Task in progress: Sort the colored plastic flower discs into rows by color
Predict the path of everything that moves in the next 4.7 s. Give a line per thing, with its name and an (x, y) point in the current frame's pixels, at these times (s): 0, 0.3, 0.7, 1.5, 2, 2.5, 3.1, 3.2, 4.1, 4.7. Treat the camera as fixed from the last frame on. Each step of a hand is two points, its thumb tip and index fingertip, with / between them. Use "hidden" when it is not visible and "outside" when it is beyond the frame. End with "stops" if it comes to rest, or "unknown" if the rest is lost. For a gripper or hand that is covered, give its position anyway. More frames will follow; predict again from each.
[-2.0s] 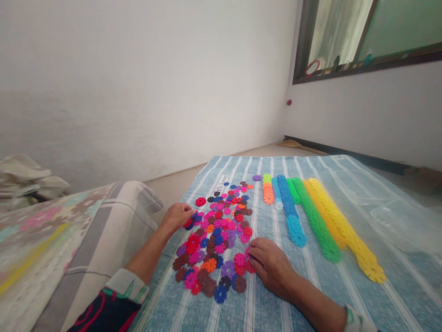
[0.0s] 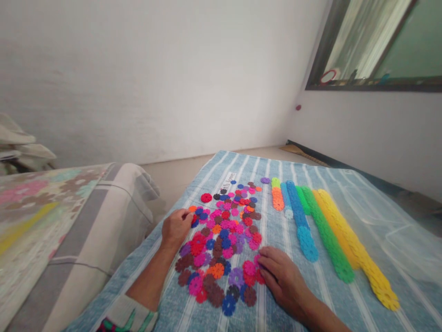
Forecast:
left hand: (191, 214)/(191, 219) (192, 214)/(192, 219) (192, 214)/(193, 218) (192, 214)/(193, 217) (192, 214)/(192, 218) (200, 219)/(194, 215) (199, 220)/(196, 220) (199, 220)/(195, 220) (198, 224)/(196, 222) (198, 225)/(196, 223)

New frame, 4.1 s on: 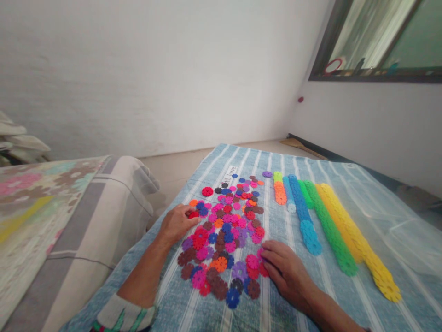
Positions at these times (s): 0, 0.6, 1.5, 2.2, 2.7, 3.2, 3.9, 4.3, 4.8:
left hand: (199, 218)/(196, 215) (199, 219)/(197, 217) (196, 220)/(192, 222) (196, 220)/(193, 222) (195, 220)/(192, 222) (195, 220)/(192, 223) (199, 218)/(193, 224) (197, 200)/(193, 206) (209, 192)/(205, 194)

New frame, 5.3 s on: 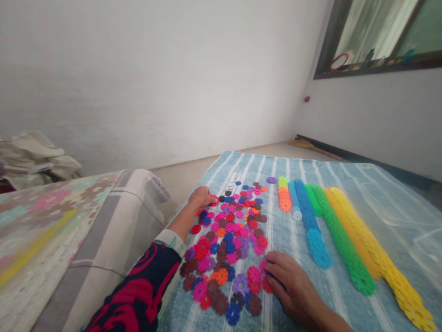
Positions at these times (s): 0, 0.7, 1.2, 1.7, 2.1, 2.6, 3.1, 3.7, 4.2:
large red flower disc: (213, 200) (214, 197) (215, 199) (212, 200) (213, 199) (213, 203) (239, 191) (269, 178) (272, 179)
left hand: (215, 202)/(210, 200) (216, 200)/(218, 196) (213, 201)/(217, 199) (211, 199)/(214, 194) (212, 199)/(215, 196) (214, 203)/(215, 200) (239, 191)/(238, 189) (268, 179)/(270, 177) (268, 178)/(270, 174)
right hand: (271, 277)/(262, 271) (272, 277)/(263, 272) (273, 278)/(263, 271) (272, 276)/(262, 272) (271, 275)/(262, 273) (271, 276)/(263, 275) (269, 273)/(263, 275) (262, 271)/(261, 270) (259, 271)/(263, 271)

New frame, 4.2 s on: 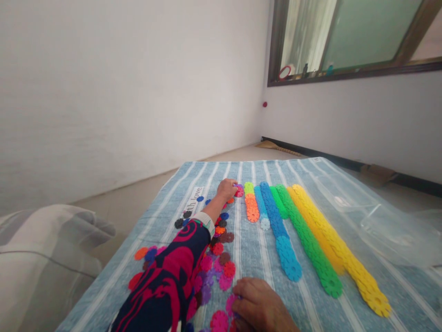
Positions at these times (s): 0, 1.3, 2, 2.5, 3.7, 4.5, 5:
left hand: (235, 189)/(237, 185) (203, 214)/(203, 216) (152, 316)/(150, 313) (145, 318)/(153, 308) (232, 193)/(234, 192) (221, 198)/(223, 199) (205, 233)/(211, 233)
right hand: (230, 321)/(235, 317) (239, 321)/(233, 322) (245, 327)/(234, 322) (241, 326)/(233, 325) (235, 321)/(234, 319) (236, 323)/(234, 319) (239, 324)/(233, 324)

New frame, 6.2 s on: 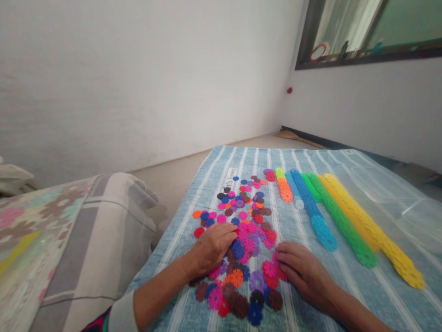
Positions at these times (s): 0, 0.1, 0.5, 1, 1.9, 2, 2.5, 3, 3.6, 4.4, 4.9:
left hand: (230, 241)/(239, 238) (234, 243)/(242, 239) (245, 264)/(253, 252) (239, 275)/(250, 262) (258, 241)/(258, 236) (257, 240)/(257, 236) (254, 230)/(253, 230) (264, 182)/(266, 182) (265, 175)/(268, 175) (267, 178)/(265, 178) unknown
right hand: (284, 266)/(274, 262) (284, 266)/(274, 262) (283, 265)/(274, 263) (284, 266)/(276, 266) (283, 264)/(276, 266) (282, 265)/(276, 266) (281, 264)/(276, 267) (280, 262)/(275, 265) (273, 261)/(273, 265) (279, 261)/(276, 263) (280, 248)/(278, 254)

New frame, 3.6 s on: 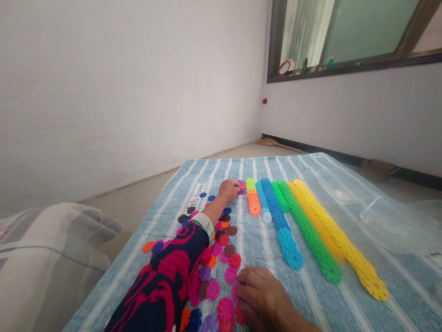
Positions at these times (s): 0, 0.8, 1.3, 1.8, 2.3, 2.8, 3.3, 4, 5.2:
large purple flower disc: (209, 325) (209, 325) (209, 325) (209, 325) (209, 325) (209, 325) (209, 325) (209, 325) (217, 303)
right hand: (236, 301)/(238, 305) (239, 303)/(239, 305) (242, 283)/(243, 290) (240, 278)/(245, 289) (241, 280)/(245, 291) (246, 285)/(246, 297) (247, 286)/(246, 297) (251, 288)/(247, 295) (243, 300)/(235, 295)

